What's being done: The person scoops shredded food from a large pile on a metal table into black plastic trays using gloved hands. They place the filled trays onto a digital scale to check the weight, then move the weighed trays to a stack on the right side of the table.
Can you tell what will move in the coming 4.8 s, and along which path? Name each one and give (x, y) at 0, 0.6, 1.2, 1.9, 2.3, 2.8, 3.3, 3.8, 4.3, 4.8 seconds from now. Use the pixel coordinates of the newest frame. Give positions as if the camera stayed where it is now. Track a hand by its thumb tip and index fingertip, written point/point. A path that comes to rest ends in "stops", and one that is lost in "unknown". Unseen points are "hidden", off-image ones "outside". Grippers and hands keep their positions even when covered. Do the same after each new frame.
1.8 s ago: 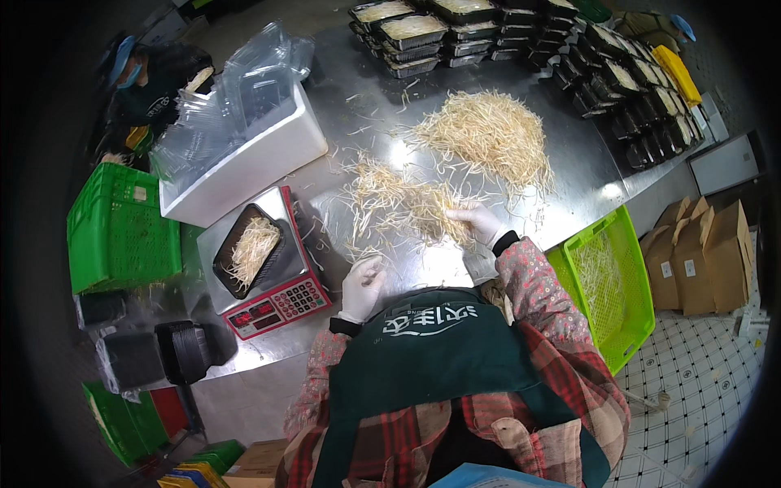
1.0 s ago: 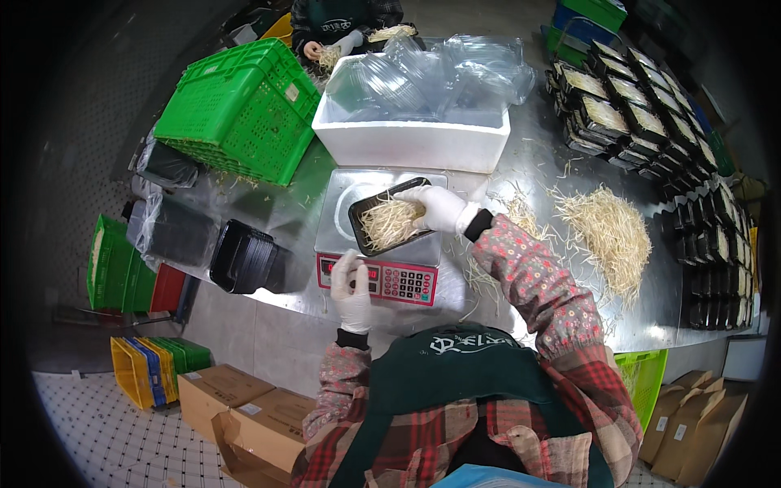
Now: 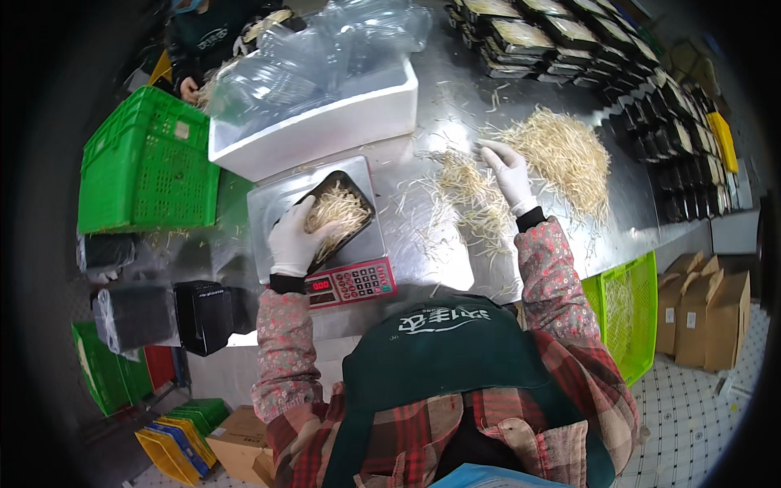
small heap of bean sprouts: (470, 193) (471, 182) (470, 215) (488, 211) (491, 205) (489, 214) (499, 218) (486, 224) (492, 224) (473, 221)
left hand: (336, 224)/(312, 200) (345, 263)/(335, 242) (417, 296)/(404, 272) (450, 285)/(449, 244) (476, 234)/(476, 205) (431, 247)/(431, 235) (470, 268)/(479, 250) (445, 275)/(447, 249) (449, 268)/(451, 244) (471, 263)/(476, 232)
right hand: (476, 155)/(473, 146) (461, 216)/(459, 200) (423, 178)/(426, 147) (533, 263)/(539, 247) (492, 237)/(496, 209) (531, 235)/(540, 216) (519, 241)/(522, 224) (509, 226)/(504, 188) (540, 218)/(546, 216) (497, 259)/(505, 235)

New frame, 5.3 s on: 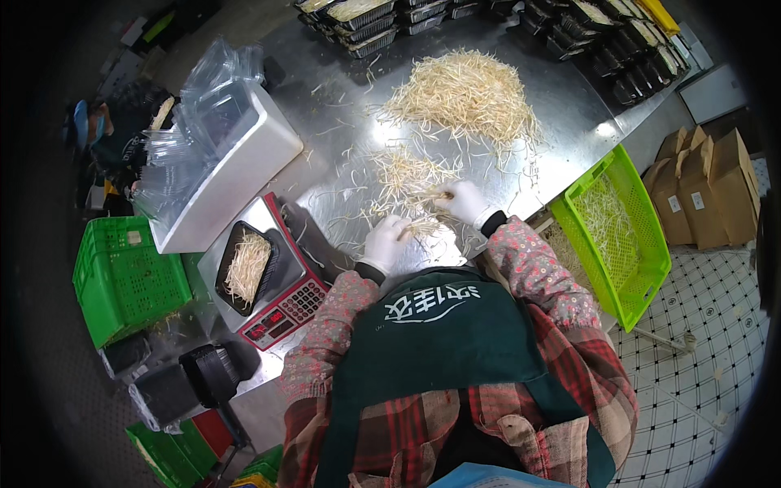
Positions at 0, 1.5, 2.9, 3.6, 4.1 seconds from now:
small heap of bean sprouts: (405, 183) (405, 183) (437, 179) hidden hidden
handful of bean sprouts: (423, 210) (231, 273) hidden hidden hidden
left hand: (405, 236)/(405, 222) (311, 304)/(292, 293) (247, 308)/(222, 294) (333, 286)/(331, 269) (365, 275)/(367, 260)
right hand: (438, 203)/(440, 193) (240, 259)/(224, 257) (339, 261)/(322, 239) (530, 228)/(536, 212) (395, 241)/(387, 220)

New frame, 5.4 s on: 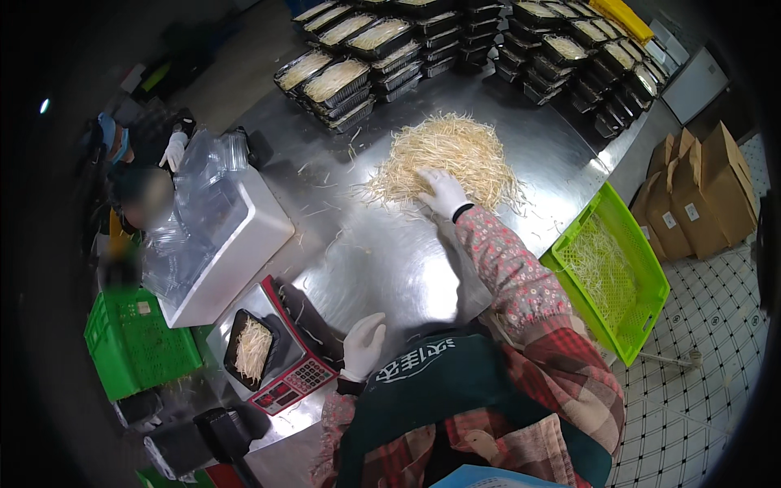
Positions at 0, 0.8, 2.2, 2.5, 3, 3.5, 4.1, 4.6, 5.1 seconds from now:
loose batch of bean sprouts: (421, 181) (376, 252) (373, 267) (374, 264) (378, 264) (372, 261) (368, 255) (381, 290) (377, 273)
left hand: (379, 329)/(379, 318) (385, 286)/(375, 261) (375, 336)/(365, 321) (377, 337)/(367, 322) (372, 335)/(364, 323) (363, 342)/(354, 330) (373, 292)/(364, 269) (373, 325)/(360, 301) (378, 301)/(366, 278)
right hand: (421, 199)/(420, 178) (404, 258)/(394, 244) (400, 284)/(399, 277) (390, 293)/(397, 284) (508, 302)/(510, 299) (381, 305)/(381, 296) (441, 287)/(437, 269) (411, 321)/(394, 304) (434, 315)/(427, 298)

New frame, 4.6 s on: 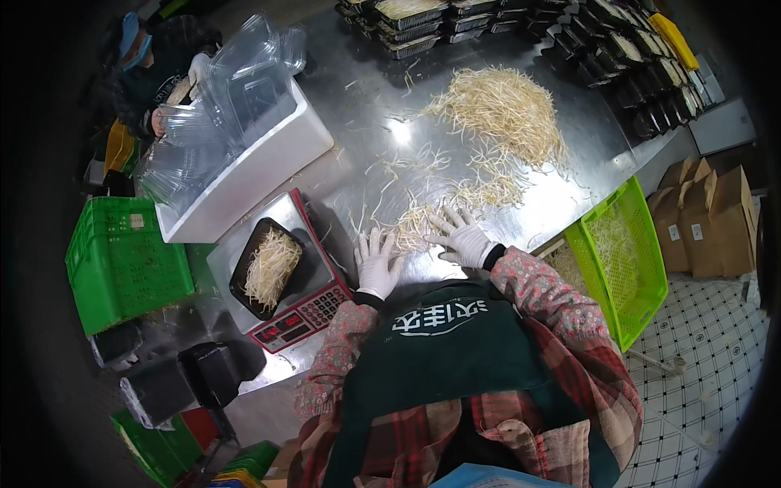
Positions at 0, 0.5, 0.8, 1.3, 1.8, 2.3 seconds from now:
loose batch of bean sprouts: (417, 222) (417, 203) (414, 216) (411, 231) stops
left hand: (400, 259)/(390, 231) (411, 233)/(402, 207) (417, 281)/(418, 256) (414, 283)/(413, 259) (403, 293)/(407, 273) (403, 292)/(405, 273)
right hand: (442, 260)/(426, 240) (467, 257)/(462, 238) (476, 264)/(473, 251) (454, 256)/(449, 229) (478, 243)/(484, 221) (463, 239)/(465, 222)

